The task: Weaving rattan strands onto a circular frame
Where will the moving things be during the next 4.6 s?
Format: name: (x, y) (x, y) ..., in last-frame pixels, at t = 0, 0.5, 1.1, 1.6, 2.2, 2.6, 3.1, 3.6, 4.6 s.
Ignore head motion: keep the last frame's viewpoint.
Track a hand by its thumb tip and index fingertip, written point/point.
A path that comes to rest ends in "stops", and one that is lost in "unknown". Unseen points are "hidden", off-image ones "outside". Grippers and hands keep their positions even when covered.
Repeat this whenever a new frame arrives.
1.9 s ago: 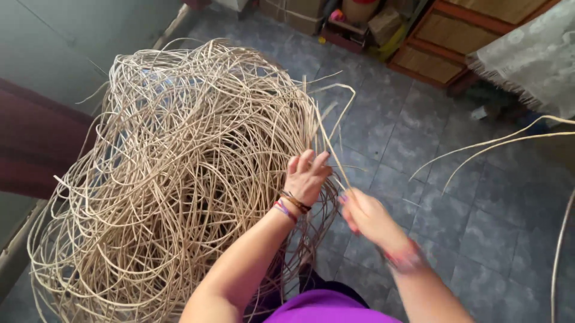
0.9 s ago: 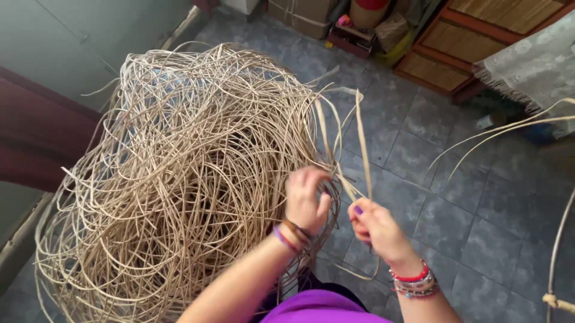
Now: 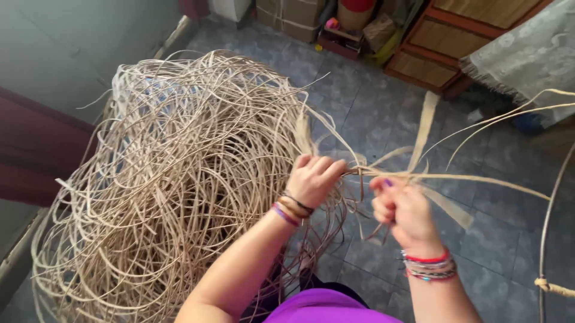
thin rattan strand: (404, 177) (412, 184) (326, 226) (334, 303) outside outside outside outside outside
left hand: (342, 170)/(348, 162) (288, 194)/(303, 187) (316, 189)/(325, 197) (330, 275)/(351, 272) outside outside outside outside outside
right hand: (383, 183)/(371, 184) (398, 204)/(384, 199) (329, 254)/(325, 265) outside/(338, 322) outside outside outside outside outside

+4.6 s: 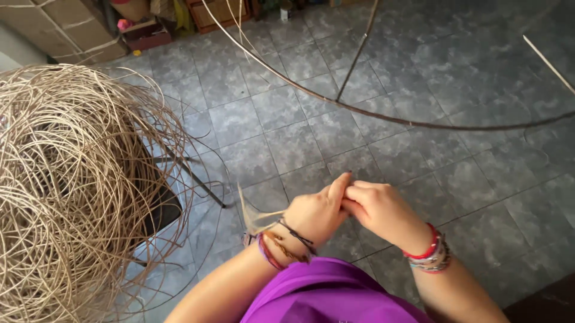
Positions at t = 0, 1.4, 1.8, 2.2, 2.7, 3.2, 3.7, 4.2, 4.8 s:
circular metal frame with wrapped spokes: (368, 113) (298, 100) (291, 93) (273, 64) (289, 83) (270, 70) (366, 86) stops
thin rattan strand: (341, 199) (245, 98) (263, 117) (254, 94) (255, 48) (258, 70) (337, 135) (386, 170) (381, 158)
left hand: (348, 215)/(348, 177) (228, 43)/(236, 35) (279, 98)/(291, 82) (227, 40)/(243, 36) (201, 33)/(238, 32) (272, 110)/(275, 90) (324, 158)/(315, 162) (373, 182)/(376, 182) (364, 143)/(366, 125)
right hand: (343, 200)/(350, 209) (263, 103)/(260, 102) (267, 125)/(263, 116) (277, 105)/(267, 86) (277, 71)/(272, 55) (302, 99)/(299, 96) (358, 147)/(362, 137) (381, 204)/(376, 197) (382, 171)/(377, 169)

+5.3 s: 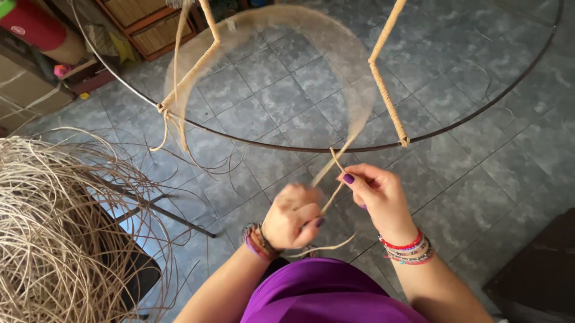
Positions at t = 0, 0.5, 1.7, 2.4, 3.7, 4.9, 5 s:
circular metal frame with wrapped spokes: (305, 150) (305, 150) (305, 150) (305, 150) (305, 150) (273, 154) (271, 148)
thin rattan strand: (340, 170) (347, 162) (358, 168) (334, 175) (349, 170) (318, 173) (323, 168)
left hand: (322, 216)/(317, 218) (348, 185)/(345, 153) (353, 195)/(357, 166) (329, 174)/(348, 175) (337, 109)/(339, 136) (289, 199)/(300, 182) (300, 193)/(307, 160)
right hand: (346, 177)/(341, 176) (352, 172)/(348, 168) (364, 179)/(360, 174) (342, 184)/(344, 187) (361, 192)/(351, 183) (334, 161)/(333, 157) (335, 158)/(333, 155)

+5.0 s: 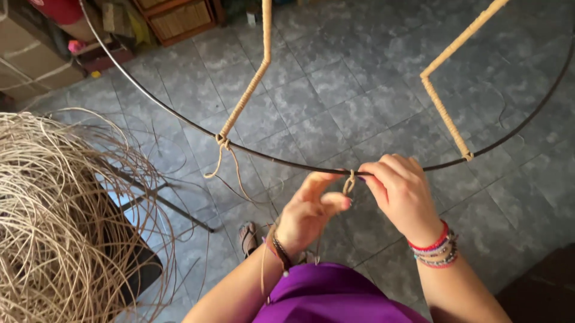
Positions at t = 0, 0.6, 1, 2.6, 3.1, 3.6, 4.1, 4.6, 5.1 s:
circular metal frame with wrapped spokes: (314, 169) (326, 173) (317, 169) hidden hidden hidden hidden hidden hidden
thin rattan strand: (349, 186) (292, 199) (266, 161) hidden hidden hidden hidden hidden hidden
thin rattan strand: hidden hidden hidden hidden hidden (7, 253) (19, 265) (22, 255) (38, 293)
left hand: (322, 209)/(333, 175) (293, 167)/(307, 171) (294, 163)/(305, 172) (67, 275)/(67, 273) outside (35, 273)/(47, 279) (45, 297)/(49, 284) (25, 278)/(55, 281) outside
right hand: (362, 177)/(360, 173) (379, 178)/(375, 178) (348, 183)/(347, 158) unknown

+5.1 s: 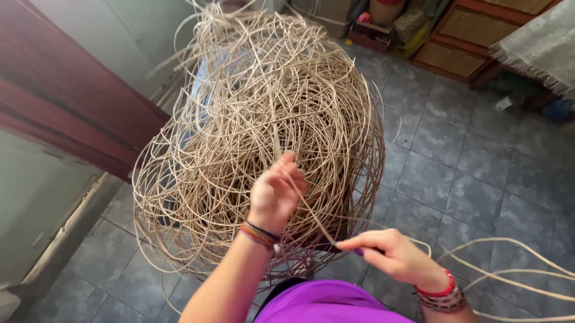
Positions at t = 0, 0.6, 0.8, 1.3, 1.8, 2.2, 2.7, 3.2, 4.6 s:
thin rattan strand: (310, 211) (314, 165) (316, 186) (316, 155) (314, 153) (315, 178) (321, 182) (325, 194) (488, 287)
left hand: (286, 171)/(299, 156) (333, 202)/(344, 192) (289, 133)/(291, 132) (325, 142)/(337, 142) (293, 109)/(302, 112) (270, 105)/(277, 105) (279, 109)/(286, 110) (275, 111)/(287, 111) (449, 311)/(482, 300)
right hand: (363, 249)/(340, 241) (332, 191)/(322, 186) (347, 218)/(340, 220) (328, 169)/(318, 164) (333, 179)/(324, 181) (351, 204)/(346, 216) (355, 214)/(356, 227) (360, 215)/(348, 222) outside/(476, 316)

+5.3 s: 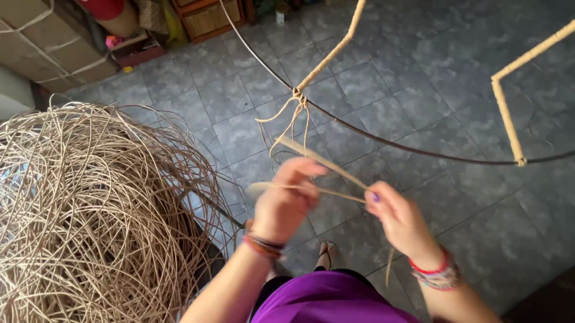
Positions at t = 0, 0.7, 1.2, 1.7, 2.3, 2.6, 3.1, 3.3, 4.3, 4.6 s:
thin rattan strand: (346, 193) (357, 186) (368, 189) (364, 214) (359, 190) (357, 187) (354, 193) (353, 194) (385, 183) (379, 185)
left hand: (303, 199)/(310, 172) (316, 179)/(327, 196) (297, 153)/(311, 158) (307, 155)/(320, 168) (330, 158)/(346, 174) (332, 159)/(354, 165) (344, 166)/(368, 164) (348, 170)/(368, 177) (337, 200)/(343, 151) (320, 187)/(326, 183)
right hand: (374, 197)/(365, 198) (384, 200)/(368, 204) (390, 197)/(382, 202) (386, 202)/(377, 207) (377, 200)/(368, 207) (374, 201)/(365, 210) (369, 205)/(357, 213) (372, 205)/(359, 214) (420, 195)/(410, 193) (427, 195)/(420, 195)

